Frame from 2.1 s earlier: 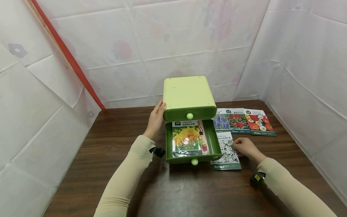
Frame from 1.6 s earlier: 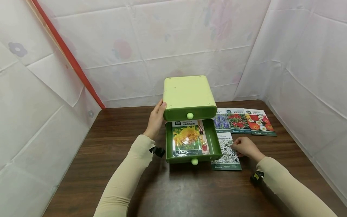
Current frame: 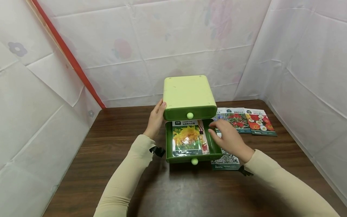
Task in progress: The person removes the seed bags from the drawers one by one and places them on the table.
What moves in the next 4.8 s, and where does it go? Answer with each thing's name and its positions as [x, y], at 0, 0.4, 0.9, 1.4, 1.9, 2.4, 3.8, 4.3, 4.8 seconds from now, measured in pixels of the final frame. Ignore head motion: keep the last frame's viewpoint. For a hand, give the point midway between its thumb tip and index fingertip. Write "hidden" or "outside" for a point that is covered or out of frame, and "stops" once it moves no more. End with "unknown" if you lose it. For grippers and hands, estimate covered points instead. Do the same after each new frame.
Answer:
right hand: [205, 129] [190, 133] [185, 136] [183, 137] [181, 138] [182, 137] [190, 132] [190, 134] [194, 129]

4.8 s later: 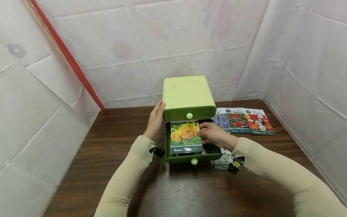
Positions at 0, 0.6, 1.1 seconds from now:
yellow sunflower seed packet: [185, 135] [194, 140] [207, 141]
right hand: [193, 129] [202, 133] [213, 134]

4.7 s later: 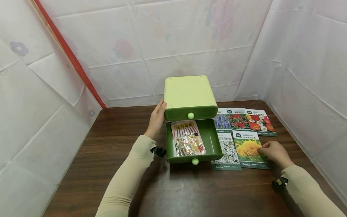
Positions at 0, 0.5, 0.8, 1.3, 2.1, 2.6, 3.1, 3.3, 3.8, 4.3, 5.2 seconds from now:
right hand: [258, 151] [258, 135] [254, 124] [222, 118] [186, 133] [184, 137] [184, 138] [184, 137] [185, 131] [191, 128] [190, 133]

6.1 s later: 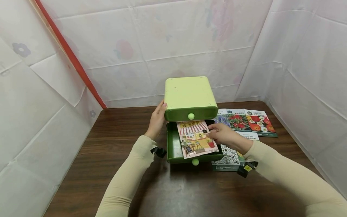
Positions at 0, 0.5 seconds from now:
pink illustrated seed packet: [197, 138] [209, 147]
right hand: [202, 130] [214, 136]

